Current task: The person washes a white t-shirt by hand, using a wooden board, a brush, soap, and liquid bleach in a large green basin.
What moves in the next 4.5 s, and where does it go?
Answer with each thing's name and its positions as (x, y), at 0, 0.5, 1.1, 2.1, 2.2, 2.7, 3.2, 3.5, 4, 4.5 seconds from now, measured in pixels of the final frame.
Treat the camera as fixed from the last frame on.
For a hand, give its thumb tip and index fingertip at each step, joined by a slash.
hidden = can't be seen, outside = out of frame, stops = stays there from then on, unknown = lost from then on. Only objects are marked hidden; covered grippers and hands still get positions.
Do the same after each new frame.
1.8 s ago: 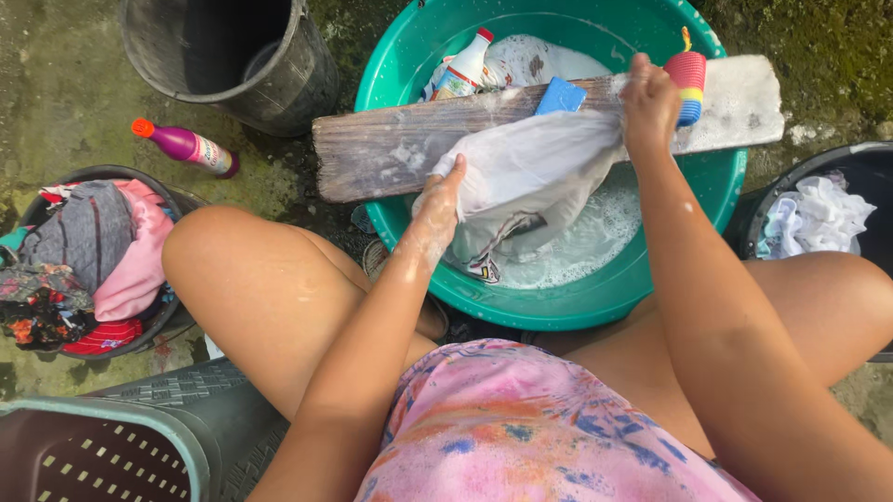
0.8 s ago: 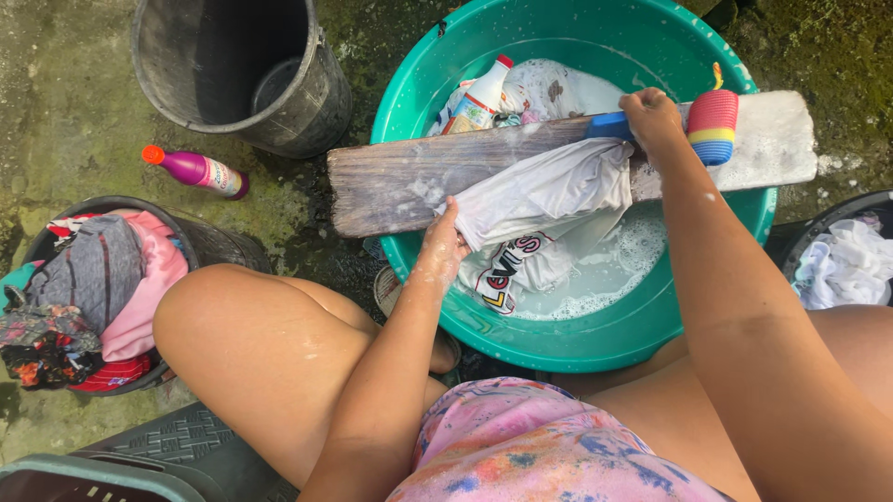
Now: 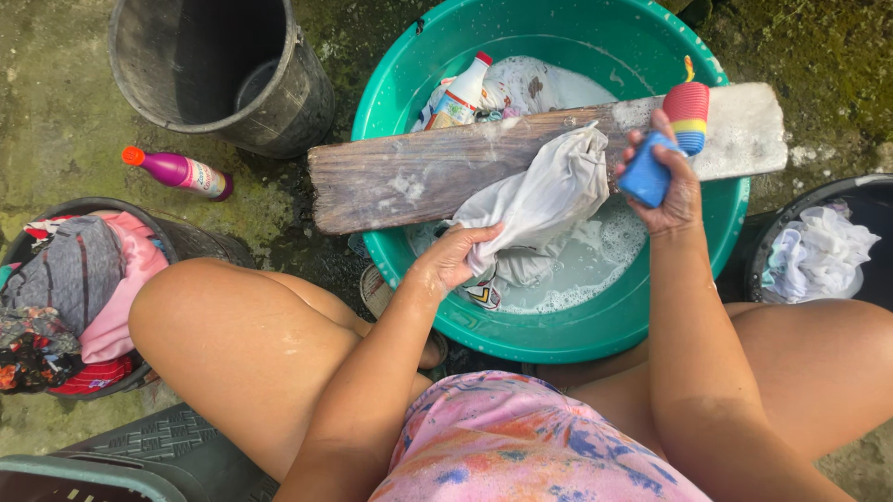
white printed t-shirt: (537, 206) (487, 170) (471, 215) (496, 215) (512, 215) (530, 172) (528, 176) (507, 184) (516, 196) (513, 195)
blue soap bar: (649, 170) (602, 137) (556, 276) (670, 249) (734, 221) (431, 175) (437, 183) (625, 170) (665, 215) (558, 111)
left hand: (495, 226)/(505, 220) (390, 177)/(454, 163) (470, 206)/(484, 208) (436, 209)/(442, 181) (411, 207)/(418, 183) (382, 162)/(377, 192) (379, 171)/(377, 206) (376, 168)/(375, 205) (292, 189)/(412, 161) (370, 172)/(375, 174)
right hand: (652, 155)/(657, 116) (593, 96)/(590, 92) (532, 249)/(537, 258) (665, 208)/(678, 202) (719, 196)/(737, 189) (431, 180)/(442, 153) (453, 194)/(452, 168) (607, 177)/(634, 149) (650, 203)/(657, 185) (532, 122)/(574, 83)

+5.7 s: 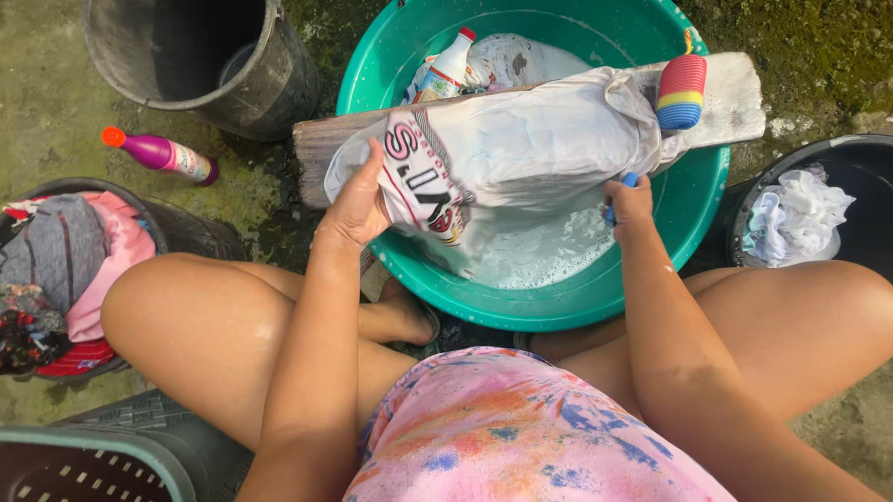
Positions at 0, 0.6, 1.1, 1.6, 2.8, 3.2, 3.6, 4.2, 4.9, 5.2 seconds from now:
white printed t-shirt: (509, 156) (487, 163) (491, 153) (493, 155) (504, 166) (505, 143) (514, 154) (498, 145) (456, 175) (419, 180)
blue soap bar: (618, 198) (520, 108) (573, 92) (630, 151) (483, 276) (416, 163) (459, 144) (540, 47) (510, 73) (510, 73)
left hand: (369, 139)/(410, 139) (367, 148)/(374, 165) (368, 153)/(368, 171) (390, 176)/(394, 182) (385, 143)/(387, 147) (377, 133)/(390, 147) (385, 140)/(394, 152) (386, 135)/(394, 138) (376, 108)/(425, 109) (467, 124)/(496, 133)
right hand: (613, 184)/(635, 174) (503, 121)/(519, 87) (540, 99)/(565, 76) (600, 157)/(640, 142) (476, 274)/(468, 274) (422, 186)/(423, 159) (461, 161)/(467, 135) (523, 29)/(562, 20) (452, 166)/(449, 164) (486, 118)/(489, 137)

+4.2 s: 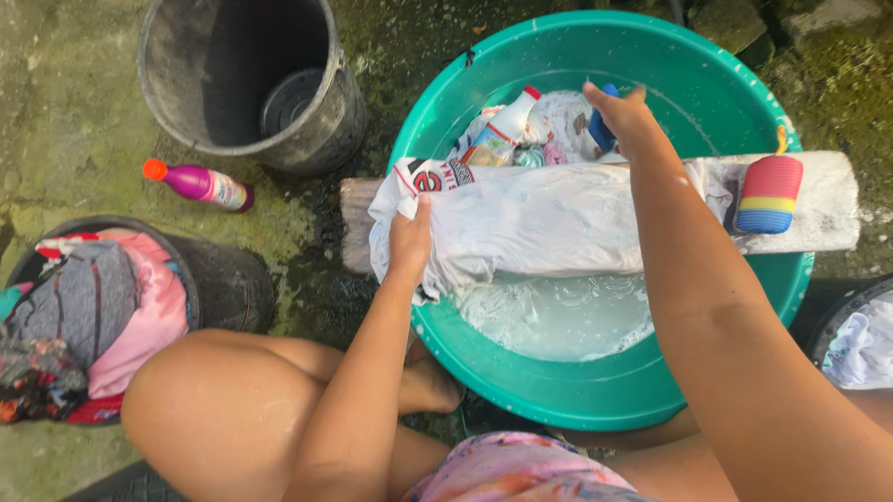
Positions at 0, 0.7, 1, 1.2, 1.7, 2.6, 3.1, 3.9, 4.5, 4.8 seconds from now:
white printed t-shirt: (544, 223) (503, 276) (458, 267) (513, 268) (555, 186) (514, 241) (525, 221) (521, 282) (568, 249) (552, 253)
blue soap bar: (603, 120) (575, 158) stops
red, yellow and blue scrub brush: (769, 194) (769, 194) (769, 194) (769, 194) (769, 194) (769, 194) (769, 194) (769, 194) (769, 194) (709, 263)
wooden board: (600, 213) (600, 213) (600, 213) (600, 213) (600, 213) (598, 274) (576, 289) stops
left hand: (424, 199)/(431, 199) (426, 207)/(479, 206) (526, 232)/(554, 236) (554, 211)/(571, 206) (581, 101)/(598, 82) (482, 233)/(462, 226) (504, 180)/(496, 172) (438, 225)/(459, 221) (423, 278)/(413, 245) (443, 263)/(439, 249)
right hand: (585, 96)/(628, 87) (498, 262)/(494, 256) (539, 204)/(537, 219) (610, 205)/(588, 237) (709, 79)/(681, 59) (598, 227)/(615, 211) (624, 223)/(622, 212) (599, 272)/(591, 249) (740, 234)/(787, 223) (672, 276)/(711, 222)

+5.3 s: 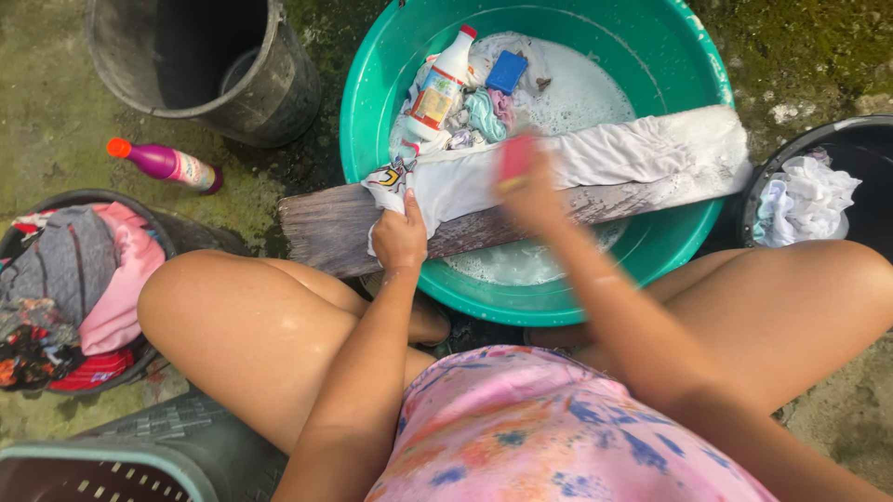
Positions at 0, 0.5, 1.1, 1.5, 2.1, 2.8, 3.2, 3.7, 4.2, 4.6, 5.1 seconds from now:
white printed t-shirt: (537, 167) (534, 159) (454, 129) (521, 185) (562, 166) (534, 170) (536, 166) (549, 159) (548, 162) (524, 190) (530, 175)
red, yellow and blue scrub brush: (516, 163) (485, 167) (741, 106) (611, 138) (518, 161) (371, 181) (371, 208) (414, 177) (707, 142) (635, 145) (639, 134)
left hand: (411, 191)/(407, 219) (406, 171)/(403, 199) (337, 90)/(371, 82) (408, 194)/(407, 189) (390, 182)/(393, 199) (353, 172)/(357, 190) (340, 172)/(351, 192) (354, 170)/(362, 193) (397, 151)/(410, 151) (392, 197)/(386, 205) (388, 174)/(391, 202)
right hand: (504, 189)/(535, 140) (514, 166)/(519, 133) (706, 109)/(722, 98) (583, 148)/(612, 109) (520, 160)/(520, 148) (383, 214)/(374, 170) (389, 234)/(371, 195) (447, 180)/(445, 151) (683, 147)/(701, 151) (598, 150)/(640, 121) (607, 136)/(618, 115)

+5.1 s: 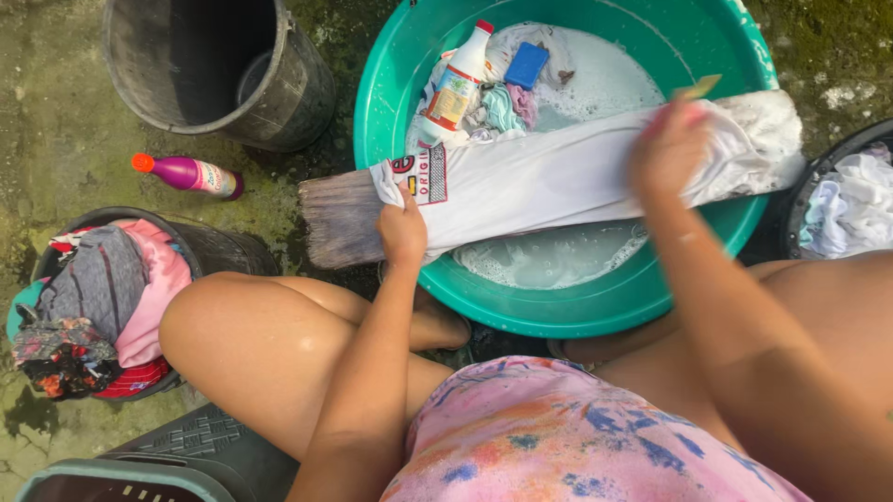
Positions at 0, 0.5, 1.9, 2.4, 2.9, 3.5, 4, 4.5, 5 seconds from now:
white printed t-shirt: (551, 177) (543, 173) (554, 130) (560, 168) (546, 173) (545, 171) (548, 185) (558, 181) (541, 173)
red, yellow and blue scrub brush: (667, 135) (557, 136) (839, 138) (510, 203) (600, 179) (701, 163) (600, 160) (778, 138) (783, 156)
left hand: (405, 183)/(410, 210) (408, 184)/(412, 202) (454, 135)/(460, 127) (448, 192)/(436, 205) (452, 184)/(444, 184) (449, 184)/(441, 186) (450, 189)/(443, 189) (442, 185)/(423, 171) (423, 161)/(421, 150)
right hand: (633, 134)/(644, 111) (551, 139)/(552, 130) (815, 131)/(801, 112) (527, 201)/(521, 183) (584, 190)/(583, 171) (647, 172)/(665, 143) (577, 165)/(581, 144) (738, 142)/(768, 106) (687, 138)/(706, 141)

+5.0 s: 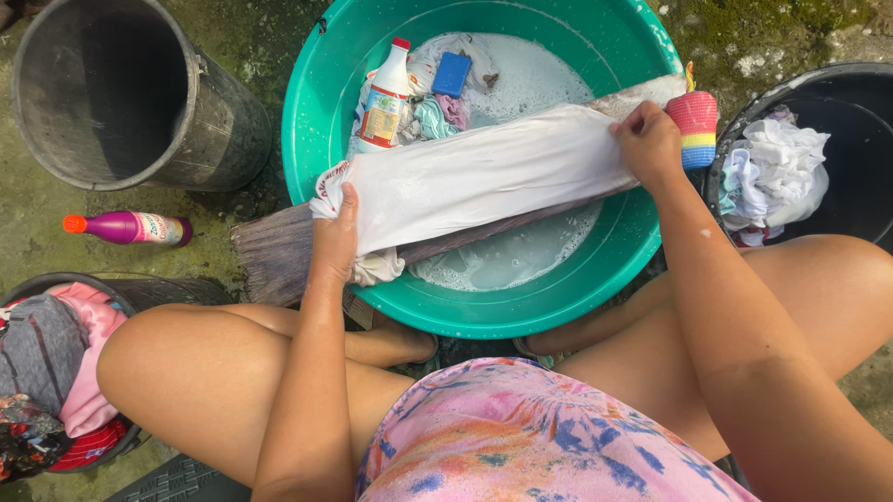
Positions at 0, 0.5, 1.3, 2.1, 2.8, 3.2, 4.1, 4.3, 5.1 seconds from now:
white printed t-shirt: (474, 177) (471, 186) (479, 192) (474, 205) (468, 194) (472, 195) (469, 191) stops
red, yellow and blue scrub brush: (692, 130) (692, 130) (599, 130) (561, 186) (558, 163) (550, 133) (535, 179) (448, 221) (658, 126)
left hand: (349, 180)/(351, 169) (368, 213)/(348, 205) (376, 216)/(366, 238) (370, 213)/(361, 244) (366, 210)/(358, 231) (372, 214)/(366, 235) (367, 208)/(363, 237) (369, 207)/(361, 231) (340, 187)/(342, 176)
right hand: (612, 127)/(630, 127) (627, 126)/(647, 116) (570, 142)/(576, 117) (535, 186)/(540, 173) (543, 150)/(557, 126) (516, 147)/(525, 125) (518, 180)/(527, 160) (457, 222)/(457, 209) (587, 113)/(595, 115)

